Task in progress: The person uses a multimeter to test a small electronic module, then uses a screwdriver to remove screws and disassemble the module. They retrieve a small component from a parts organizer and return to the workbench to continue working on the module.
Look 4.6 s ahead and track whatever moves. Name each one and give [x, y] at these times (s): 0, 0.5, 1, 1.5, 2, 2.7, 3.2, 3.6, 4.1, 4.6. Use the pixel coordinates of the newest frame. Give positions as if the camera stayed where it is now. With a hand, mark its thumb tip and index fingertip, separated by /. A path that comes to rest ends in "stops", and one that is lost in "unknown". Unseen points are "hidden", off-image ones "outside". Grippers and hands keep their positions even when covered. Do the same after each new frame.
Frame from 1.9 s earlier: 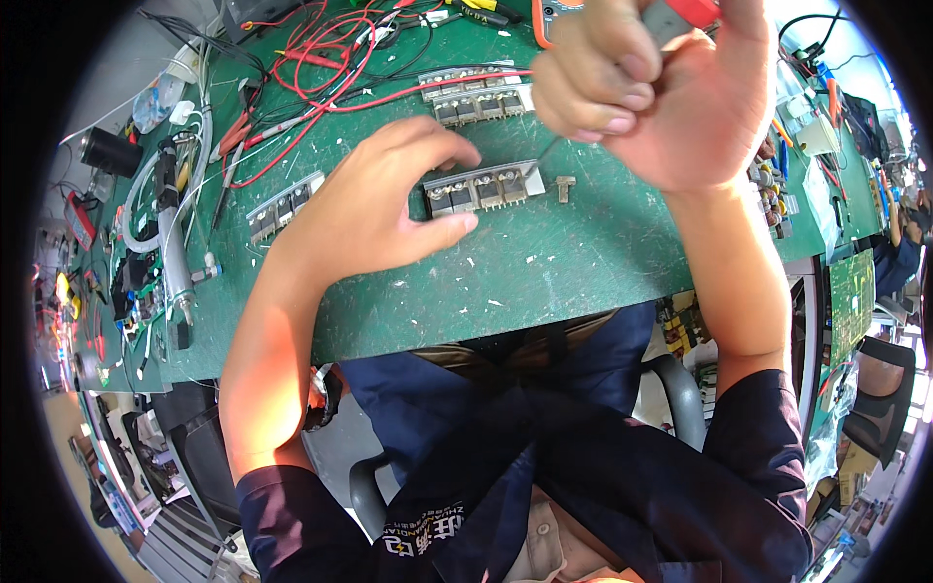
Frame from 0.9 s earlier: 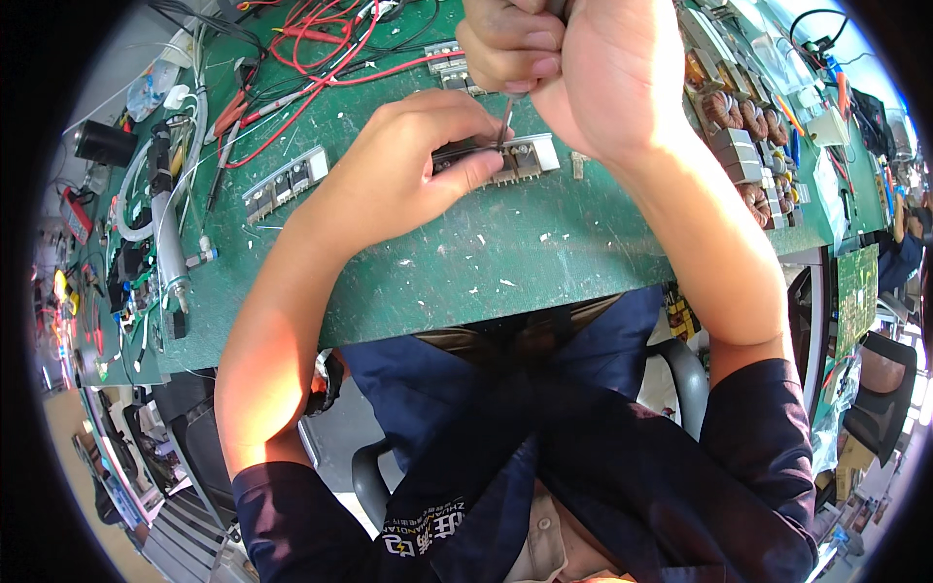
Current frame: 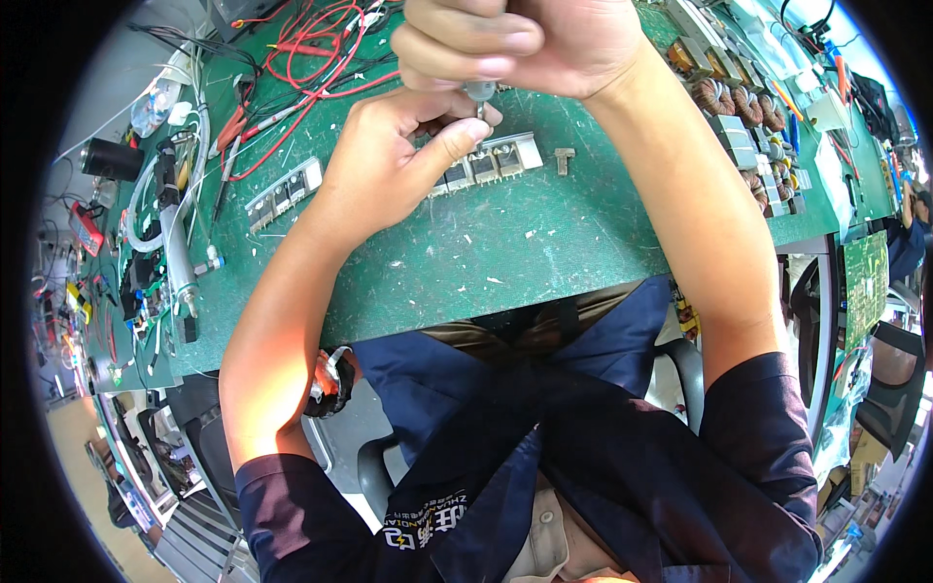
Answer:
grey screwdriver with red cap: [480, 85] [485, 59] [444, 50] [480, 44] [466, 32] [481, 49] [469, 44] [472, 33] [485, 26] [474, 44]
aluminium heatsink module with transistors: [484, 165] [482, 164] [481, 168] [478, 171] [461, 190] [471, 177] [475, 171] stops
small black transistor: [509, 162] [512, 161] [508, 166] [505, 169] [487, 183] [497, 174] [502, 169] stops
left hand: [481, 133]/[480, 125] [481, 131]/[469, 118] [482, 129]/[448, 132] [500, 142]/[497, 123] [492, 156]/[443, 156] [481, 139]/[468, 127] [494, 131]/[486, 118] [500, 129]/[461, 128] [495, 135]/[473, 126] [499, 138]/[490, 123]
right hand: outside outside/[431, 42] outside [477, 11]/outside [430, 70]/[433, 37] [458, 39]/outside [480, 16]/[436, 7] [459, 45]/outside [459, 38]/outside [499, 11]/outside

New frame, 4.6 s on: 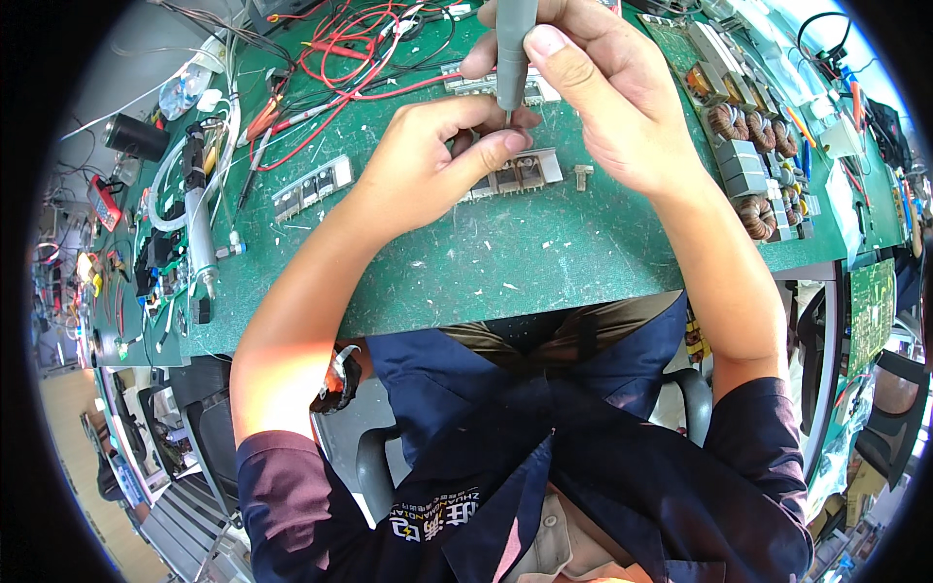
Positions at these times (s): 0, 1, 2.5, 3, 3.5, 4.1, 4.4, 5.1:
grey screwdriver with red cap: [512, 61] [584, 33] [591, 47] [582, 50] [545, 53] [575, 42] [578, 52] [570, 38]
left hand: [526, 146]/[518, 132] [507, 170]/[506, 156] [494, 137]/[480, 130] [522, 148]/[531, 135] [540, 146]/[533, 132] [550, 146]/[553, 130] [549, 134]/[540, 126] [556, 131]/[527, 121]
right hand: [535, 35]/[489, 15] outside outside/[564, 34] outside/[552, 43] outside/[508, 43] outside/[584, 51] outside [566, 17]/outside

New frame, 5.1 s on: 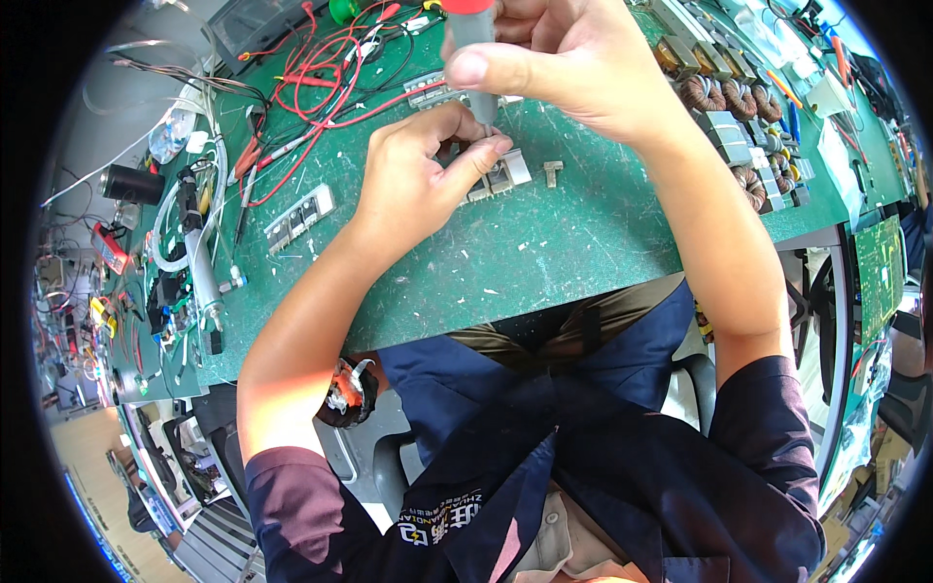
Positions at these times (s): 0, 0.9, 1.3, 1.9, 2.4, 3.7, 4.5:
grey screwdriver with red cap: [475, 66] [490, 56] [480, 63] [475, 60] [479, 59] [478, 59] [498, 58]
left hand: [506, 148]/[478, 142] [517, 140]/[486, 134] [511, 142]/[503, 132] [510, 142]/[492, 127] [507, 141]/[485, 135] [503, 141]/[484, 137] [519, 145]/[498, 140]
right hand: [457, 50]/[446, 14] [458, 76]/[458, 30] [468, 58]/[432, 43] [474, 67]/[454, 59] [456, 80]/[443, 21] [459, 74]/[435, 33] [474, 58]/[440, 29]

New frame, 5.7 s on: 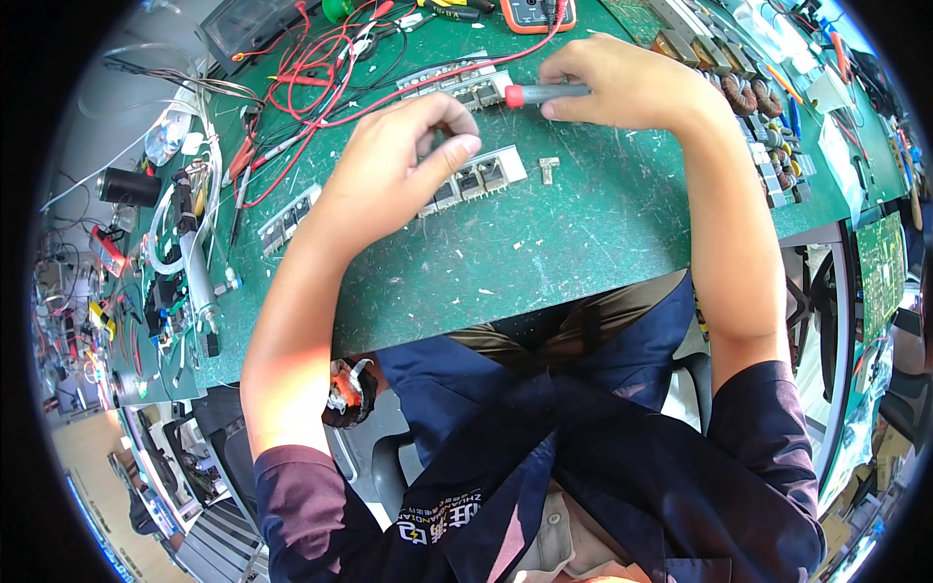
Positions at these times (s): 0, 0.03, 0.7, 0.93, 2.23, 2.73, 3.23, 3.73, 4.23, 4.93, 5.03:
grey screwdriver with red cap: [571, 92] [572, 93] hidden hidden [610, 95] [610, 95] [610, 95] [555, 101] [521, 40] [522, 25] [526, 25]
aluminium heatsink module with transistors: [471, 181] [471, 181] [472, 176] [459, 144] [459, 92] [457, 100] [454, 131] [458, 155] [456, 183] stops
left hand: [472, 155]/[464, 143] [469, 155]/[460, 143] [467, 195]/[470, 157] [448, 158]/[450, 125] [429, 108]/[453, 63] [432, 114]/[455, 66] [448, 155]/[450, 108] [457, 176]/[459, 139] [459, 200]/[449, 168] stops
right hand: [540, 103]/[540, 76] [549, 105]/[546, 78] [516, 182]/[512, 144] [474, 95]/[469, 111] [457, 94]/[464, 104] [458, 85]/[483, 115] [499, 60]/[505, 60] [540, 112]/[527, 87] [511, 30]/[509, 29] [514, 12]/[498, 9] [515, 12]/[500, 8]

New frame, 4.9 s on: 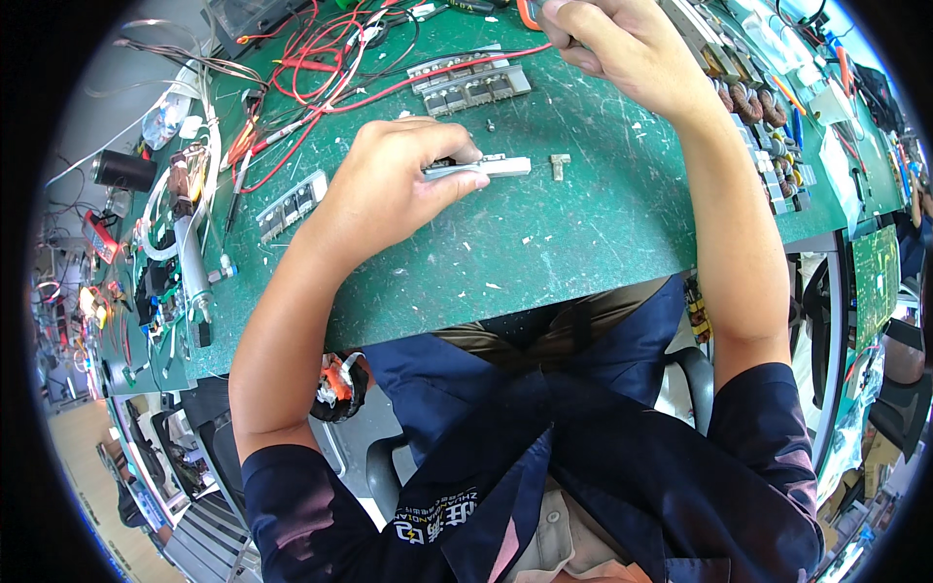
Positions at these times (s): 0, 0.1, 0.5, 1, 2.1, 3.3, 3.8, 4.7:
grey screwdriver with red cap: [569, 12] [572, 12] [605, 33] [660, 174] [624, 221] [612, 225] [614, 227] [583, 234]
aluminium heatsink module with transistors: [474, 169] [474, 169] [479, 173] [477, 197] [495, 185] [496, 186] [493, 188] [478, 195]
small black transistor: hidden hidden hidden [493, 201] [495, 192] hidden hidden [434, 253]
left hand: [480, 185]/[469, 159] [478, 184]/[467, 159] [484, 195]/[473, 164] [476, 224]/[487, 187] [488, 213]/[504, 181] [489, 213]/[501, 188] [487, 195]/[496, 172] [451, 226]/[466, 188]
right hand: [547, 1]/outside [548, 1]/outside outside [720, 194]/[695, 162] [651, 244]/[626, 210] [635, 253]/[612, 208] [633, 252]/[614, 210] [616, 256]/[587, 218]

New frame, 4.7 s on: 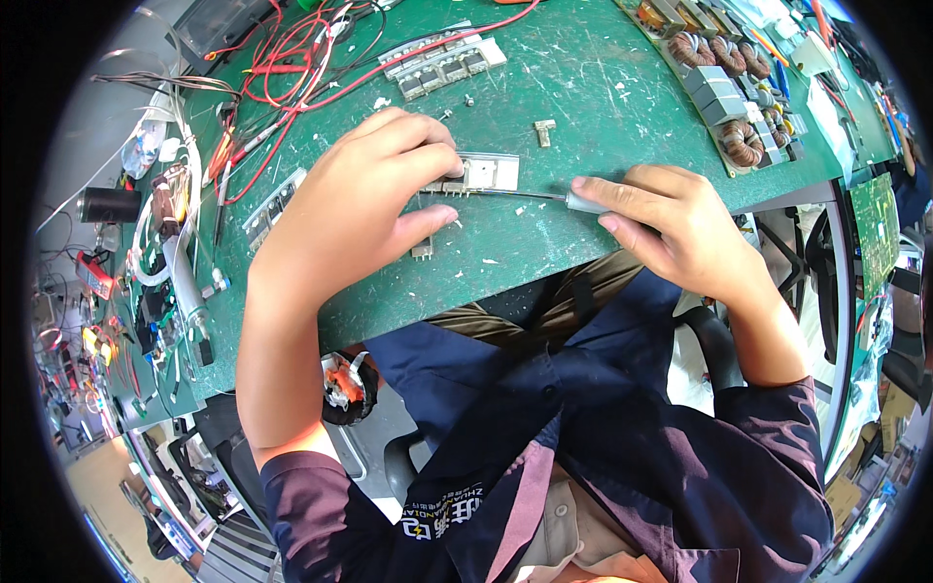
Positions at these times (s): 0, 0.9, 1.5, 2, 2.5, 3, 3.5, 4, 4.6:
grey screwdriver with red cap: [579, 201] [575, 202] [571, 203] [570, 200] [581, 193] [590, 185] [582, 179] [579, 184] [572, 190]
aluminium heatsink module with transistors: [462, 173] [467, 171] [470, 165] [467, 162] [472, 157] stops
left hand: [438, 209]/[448, 167] [440, 197]/[451, 169] [441, 195]/[451, 169] [439, 191]/[448, 165] [446, 185]/[455, 162] [451, 182]/[457, 159] [451, 178]/[460, 157] [455, 187]/[459, 163] [449, 173]/[459, 149]
right hand: [616, 221]/[581, 184] [611, 222]/[574, 184] [603, 224]/[570, 180] [602, 222]/[572, 178] [612, 216]/[584, 171] [621, 211]/[591, 167] [615, 204]/[583, 164] [607, 208]/[583, 171] [606, 214]/[585, 175]

